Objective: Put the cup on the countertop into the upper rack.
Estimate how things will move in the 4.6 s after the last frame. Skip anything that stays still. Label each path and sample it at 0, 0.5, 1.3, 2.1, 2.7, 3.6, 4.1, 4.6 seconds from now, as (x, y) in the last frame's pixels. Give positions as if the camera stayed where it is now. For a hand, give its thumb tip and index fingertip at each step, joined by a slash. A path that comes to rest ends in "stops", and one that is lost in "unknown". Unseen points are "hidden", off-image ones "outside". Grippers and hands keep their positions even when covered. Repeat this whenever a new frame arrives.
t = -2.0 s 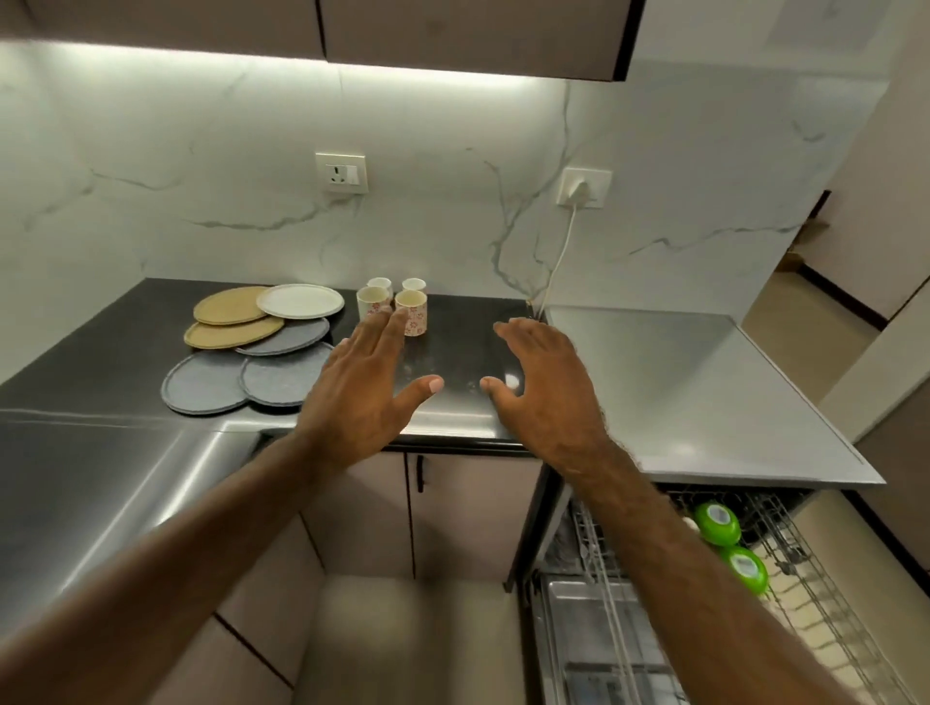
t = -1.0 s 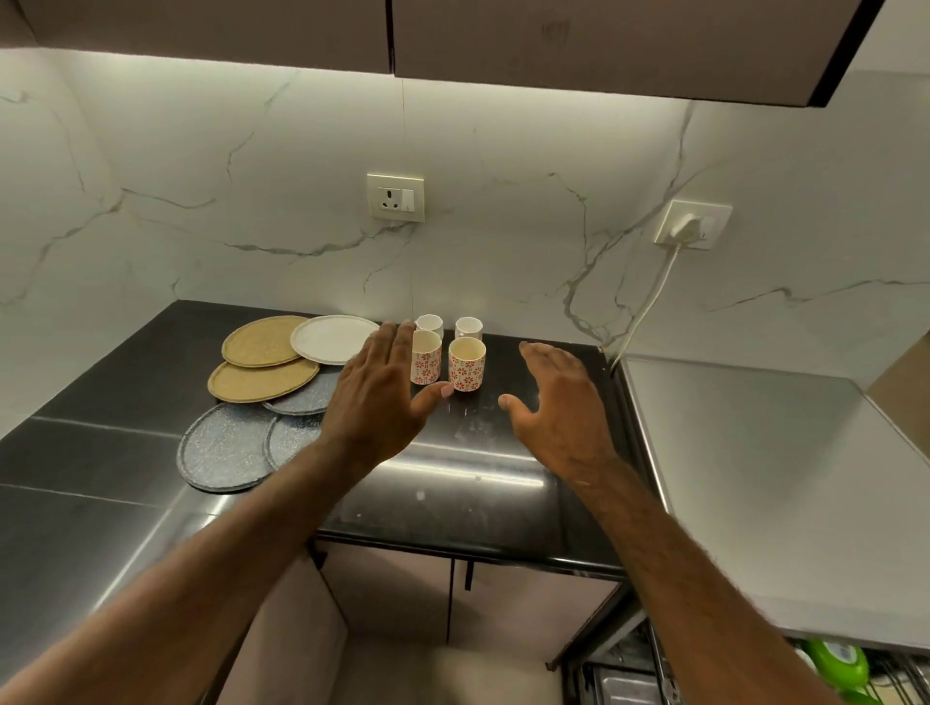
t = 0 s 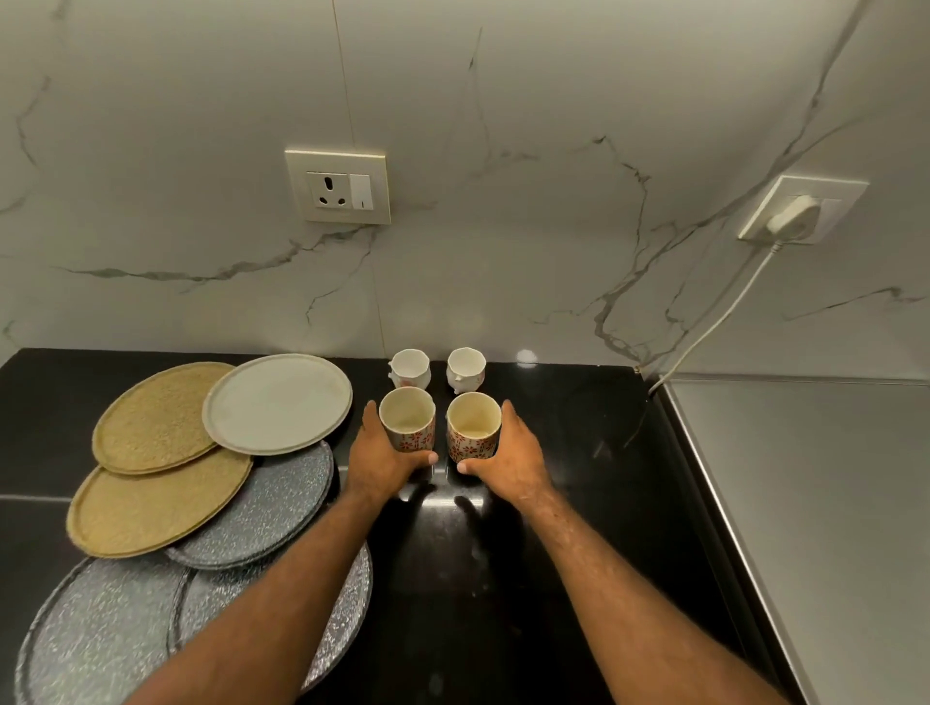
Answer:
cream mug with red flowers: (408, 419) (407, 417) (481, 544) outside outside outside outside outside
cream mug with red flowers: (474, 426) (472, 423) (593, 545) outside outside outside outside outside
left hand: (441, 458)/(373, 407) (435, 445)/(394, 408) (528, 612)/(462, 520) outside unknown
right hand: (454, 467)/(501, 409) (450, 455)/(481, 412) (575, 630)/(620, 540) outside unknown

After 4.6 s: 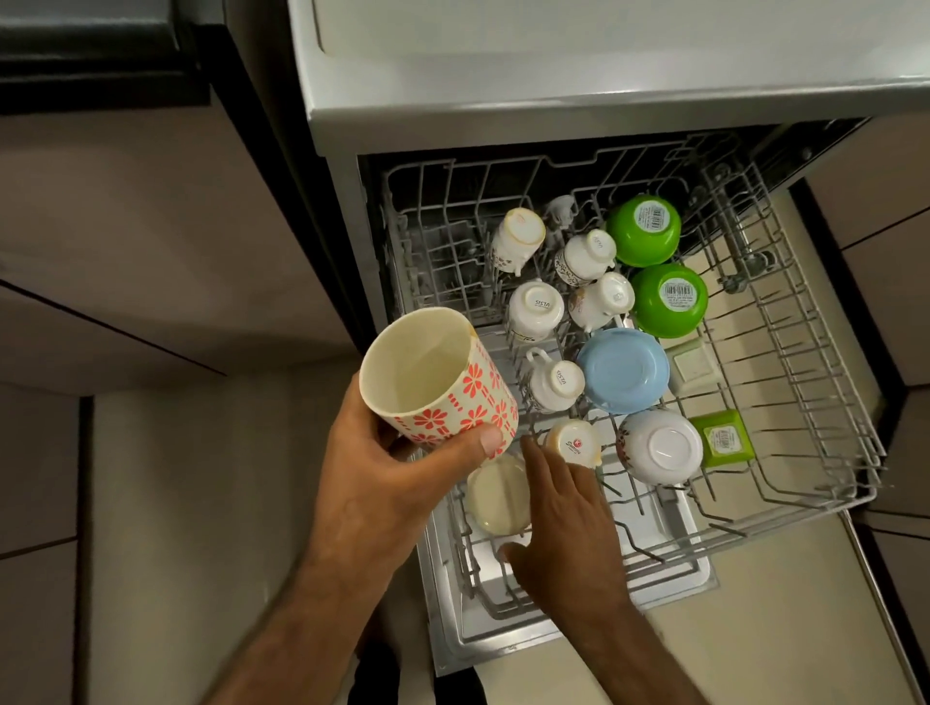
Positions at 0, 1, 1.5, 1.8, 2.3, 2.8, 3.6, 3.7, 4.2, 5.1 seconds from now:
cream mug with red flowers: (440, 384) (522, 393) (478, 389) stops
left hand: (497, 450)/(424, 353) (494, 392)/(391, 323) (464, 394)/(370, 330) (461, 398)/(364, 319) (314, 419)/(217, 300) unknown
right hand: (492, 545)/(527, 433) (515, 421)/(575, 329) (470, 418)/(490, 318) (474, 416)/(498, 335) (408, 428)/(458, 318) unknown

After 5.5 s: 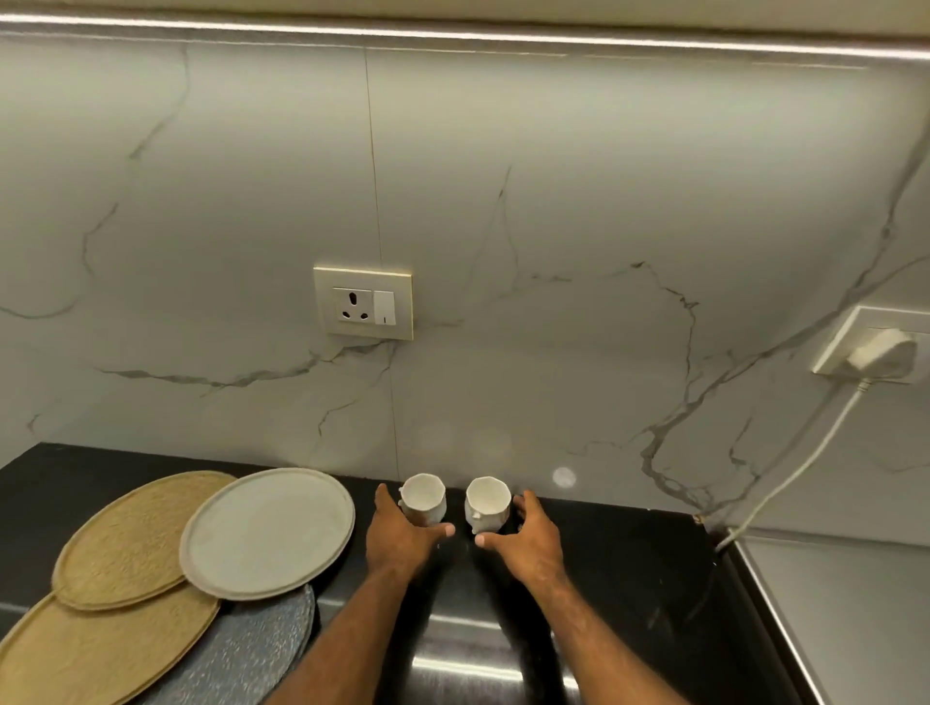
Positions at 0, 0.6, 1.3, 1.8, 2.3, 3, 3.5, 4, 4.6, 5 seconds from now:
small white cup: (423, 499) (429, 499) outside hidden hidden hidden outside outside outside outside
small white cup: (487, 503) (494, 507) outside hidden hidden hidden outside outside outside outside
left hand: (454, 527)/(388, 490) (459, 526)/(422, 487) outside unknown
right hand: (476, 544)/(510, 499) (468, 539)/(497, 496) outside unknown

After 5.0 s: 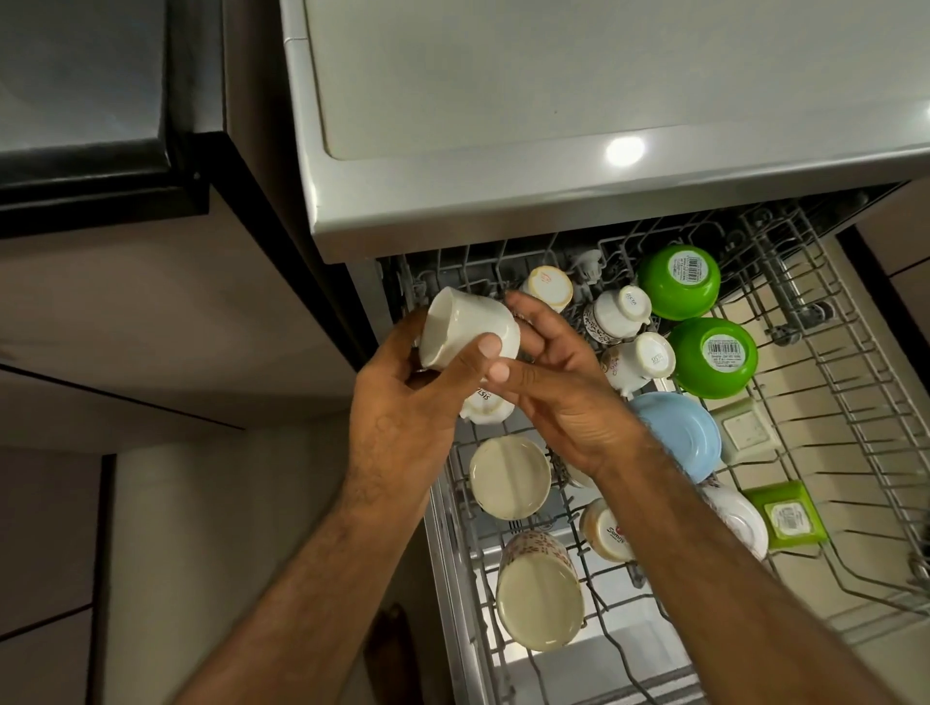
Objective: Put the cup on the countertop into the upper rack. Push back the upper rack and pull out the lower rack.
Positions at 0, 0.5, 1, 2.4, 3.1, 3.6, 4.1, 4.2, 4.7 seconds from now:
small white cup: (469, 331) (466, 311) (457, 323) (580, 400) (580, 400) (580, 400) hidden hidden hidden
upper dishwasher rack: (657, 443) (657, 443) (657, 443) (659, 442) (654, 388) (629, 304) (592, 214) stops
left hand: (488, 342)/(453, 307) (452, 348)/(384, 298) (465, 377)/(400, 319) (751, 674)/(686, 603) (691, 567)/(650, 566) (649, 425)/(601, 433) (591, 291)/(545, 304) (589, 285)/(544, 297) (585, 270)/(545, 279)
right hand: (491, 371)/(499, 302) (453, 332)/(468, 261) (455, 348)/(467, 283) (755, 698)/(730, 638) (711, 562)/(713, 534) (665, 424)/(667, 406) (610, 299)/(604, 289) (605, 292)/(601, 283) (598, 277)/(600, 268)

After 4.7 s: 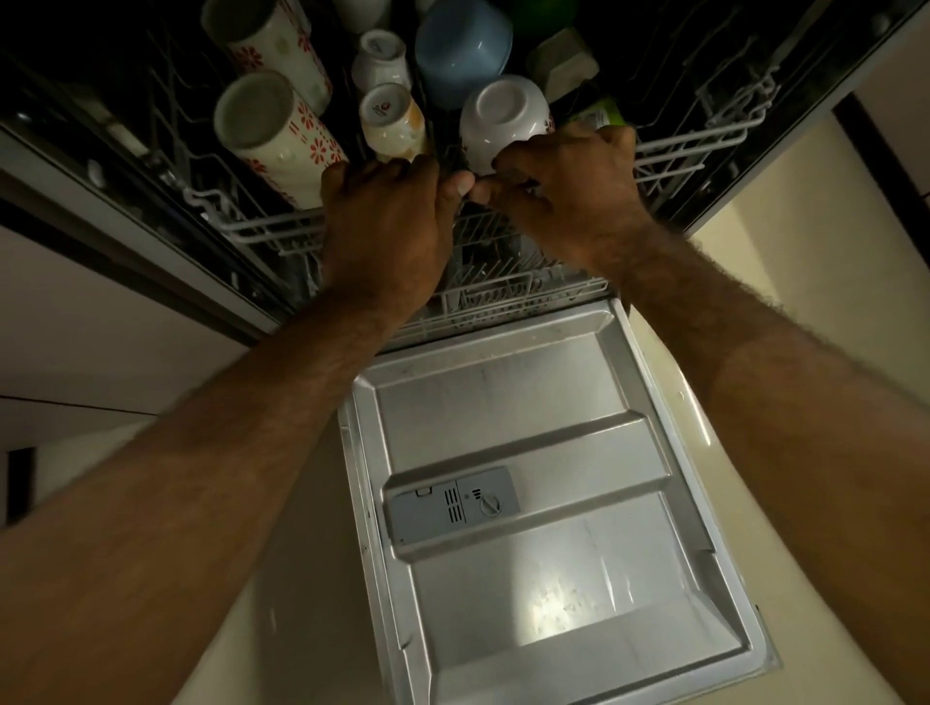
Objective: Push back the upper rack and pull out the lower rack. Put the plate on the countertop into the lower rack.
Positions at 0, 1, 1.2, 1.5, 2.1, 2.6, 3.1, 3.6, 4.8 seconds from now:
upper dishwasher rack: (458, 73) (486, 261) (486, 261) (486, 261) (486, 261) (486, 261) (486, 261) (486, 261) hidden
lower dishwasher rack: (487, 276) (487, 276) (481, 288) (495, 300) (557, 427) (585, 605) (590, 666) (590, 666) hidden
left hand: (457, 171)/(417, 194) (471, 335)/(441, 274) (466, 323)/(450, 286) (482, 379)/(466, 341) (539, 548)/(517, 512) (573, 695)/(557, 645) (559, 692)/(538, 611) (379, 692)/(266, 545) unknown
right hand: (477, 180)/(500, 175) (500, 325)/(498, 260) (499, 320)/(489, 262) (509, 366)/(500, 329) (568, 530)/(560, 492) (610, 666)/(601, 631) (594, 682)/(586, 616) (400, 685)/(392, 557) unknown

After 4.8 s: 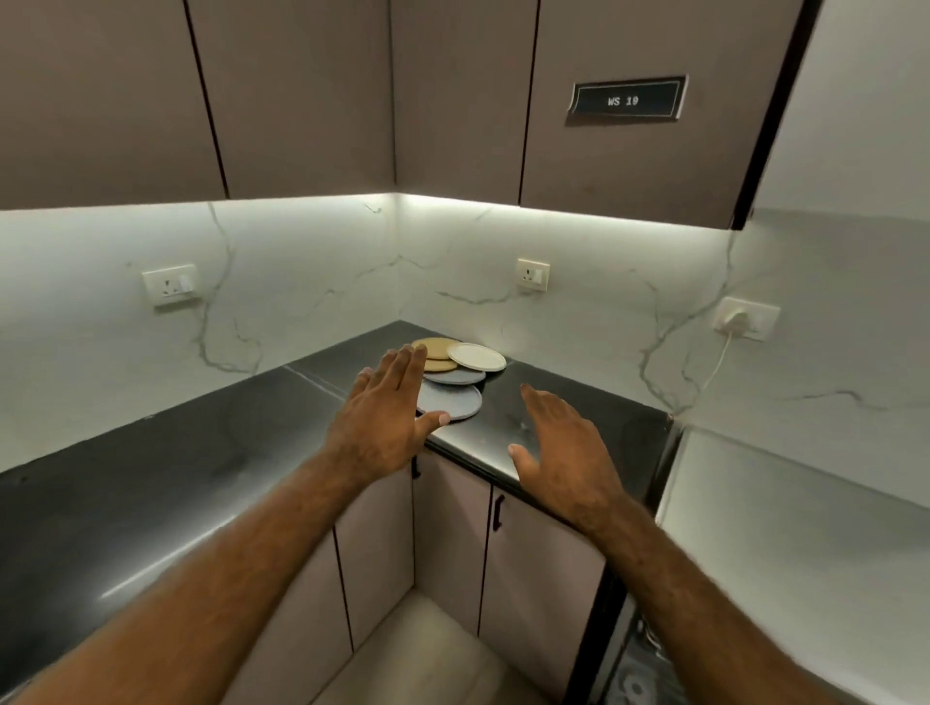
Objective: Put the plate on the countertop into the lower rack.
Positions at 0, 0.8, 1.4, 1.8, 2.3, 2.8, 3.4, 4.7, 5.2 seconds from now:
tan speckled plate: (437, 347) (437, 347) (437, 347) (437, 347) (437, 347) (437, 346) (431, 337) (449, 332) (424, 371)
white plate: (477, 356) (477, 356) (477, 356) (477, 356) (477, 356) (477, 365) (478, 354) (502, 346) (500, 402)
left hand: (448, 407)/(417, 339) (365, 334)/(352, 288) (406, 326)/(395, 292) (432, 339)/(423, 316) (437, 338)/(422, 336) (426, 349)/(413, 343) (419, 336)/(419, 335) (431, 320)/(431, 322) (400, 362)/(400, 359)
right hand: (509, 441)/(526, 378) (406, 364)/(428, 322) (443, 343)/(458, 314) (458, 354)/(468, 330) (464, 348)/(475, 335) (491, 363)/(511, 364) (488, 353)/(492, 354) (509, 326)/(513, 330) (507, 377)/(515, 380)

